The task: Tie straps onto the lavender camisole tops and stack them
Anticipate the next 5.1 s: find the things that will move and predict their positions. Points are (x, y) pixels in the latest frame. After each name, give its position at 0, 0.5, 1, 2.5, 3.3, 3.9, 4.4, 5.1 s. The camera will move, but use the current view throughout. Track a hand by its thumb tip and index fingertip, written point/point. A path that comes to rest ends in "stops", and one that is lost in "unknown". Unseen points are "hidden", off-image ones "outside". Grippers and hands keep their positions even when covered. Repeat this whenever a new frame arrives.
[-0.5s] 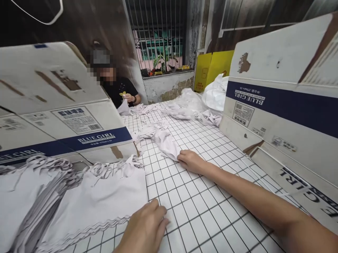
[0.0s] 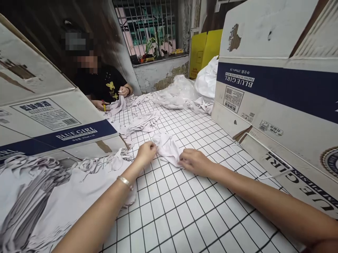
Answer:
lavender camisole top: (168, 149) (172, 152) (173, 152) (166, 238) (221, 135) (202, 207) outside (197, 241)
left hand: (158, 147)/(157, 150) (162, 148)/(161, 141) (161, 140)/(163, 134) (143, 233)/(141, 216) (234, 212)/(242, 229) (163, 243)/(154, 226) outside outside
right hand: (180, 160)/(180, 161) (163, 140)/(164, 138) (166, 138)/(167, 135) outside/(186, 247) (212, 77)/(214, 84) (250, 226)/(259, 214) outside (195, 154)/(194, 148)

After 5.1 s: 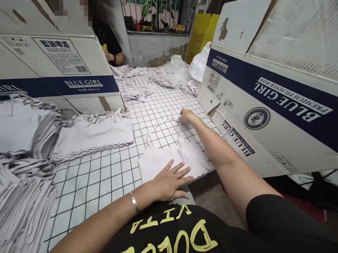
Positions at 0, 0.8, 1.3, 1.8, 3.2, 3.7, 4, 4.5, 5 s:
lavender camisole top: (173, 160) (170, 167) (172, 162) (168, 167) stops
left hand: (188, 193)/(193, 178) (167, 187)/(166, 167) (166, 185)/(166, 167) (152, 153)/(157, 151) (163, 158)/(159, 165) (165, 157)/(159, 166) (163, 159)/(159, 165) stops
right hand: (180, 119)/(180, 115) (141, 145)/(145, 142) (145, 103)/(144, 104) (167, 172)/(162, 157) (157, 155)/(160, 155) (157, 158)/(162, 158) (162, 156)/(167, 156) (156, 158)/(161, 158) (157, 159)/(160, 159)

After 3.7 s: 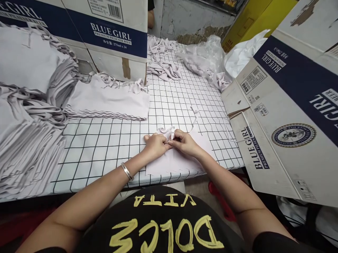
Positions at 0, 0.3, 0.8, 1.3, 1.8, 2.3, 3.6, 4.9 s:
left hand: (176, 143)/(167, 150) (173, 144)/(167, 148) (175, 143)/(166, 149) (172, 145)/(166, 149) (169, 151)/(169, 145) (170, 183)/(178, 164) (170, 184)/(177, 164) (214, 93)/(211, 94)
right hand: (169, 142)/(174, 143) (174, 141)/(178, 143) (168, 142)/(172, 143) (168, 142)/(171, 144) (171, 138)/(174, 134) (158, 131)/(167, 127) (159, 111)/(163, 108) (197, 149)/(197, 145)

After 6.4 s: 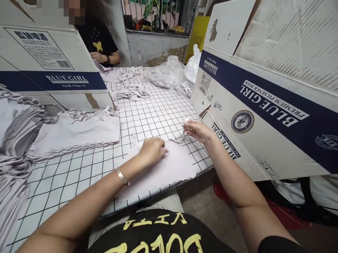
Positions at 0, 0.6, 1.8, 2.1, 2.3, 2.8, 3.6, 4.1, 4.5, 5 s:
lavender camisole top: (157, 169) (154, 168) (151, 168) stops
left hand: (168, 147)/(163, 146) (171, 156)/(168, 159) (170, 156)/(167, 159) (169, 156)/(168, 161) (169, 156)/(168, 160) (168, 157)/(168, 162) stops
right hand: (183, 124)/(186, 125) (170, 124)/(175, 121) (167, 154)/(175, 148) (170, 154)/(175, 147) (170, 154)/(175, 147) (171, 156)/(175, 147) (167, 156)/(175, 149) (167, 157)/(176, 150) (167, 157)/(176, 149) (172, 156)/(175, 151)

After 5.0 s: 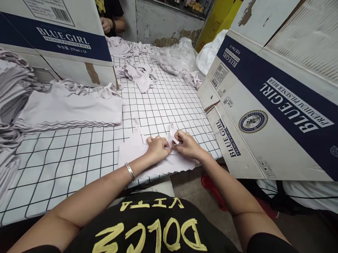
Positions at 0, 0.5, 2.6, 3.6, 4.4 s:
lavender camisole top: (156, 157) (159, 157) (44, 96) (60, 105) (60, 105)
lavender camisole top: (142, 77) (142, 77) (142, 77) (165, 142) (161, 138)
right hand: (175, 146)/(180, 142) (174, 144)/(176, 137) (114, 114)/(119, 112) (190, 153)/(196, 156) (178, 142)/(180, 147)

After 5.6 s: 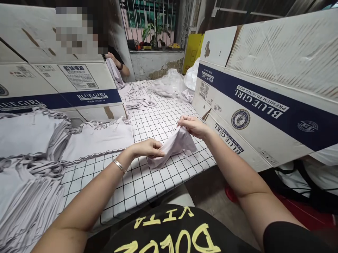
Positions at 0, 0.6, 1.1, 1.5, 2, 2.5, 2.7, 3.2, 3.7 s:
lavender camisole top: (173, 146) (173, 123) (171, 127) (177, 92) (172, 154) (174, 163) (173, 163) (173, 162) (169, 163)
left hand: (164, 153)/(162, 152) (150, 108)/(147, 110) (145, 109)/(143, 109) (145, 98)/(148, 99) (155, 169)/(154, 167) (147, 178)/(145, 180) (150, 145)/(146, 148) (150, 128)/(149, 126) (159, 132)/(160, 113)
right hand: (178, 123)/(183, 125) (212, 116)/(202, 112) (202, 119)/(201, 119) (202, 102)/(205, 103) (198, 161)/(198, 155) (207, 168)/(204, 161) (174, 173)/(170, 158) (163, 182)/(158, 164) (169, 151)/(163, 148)

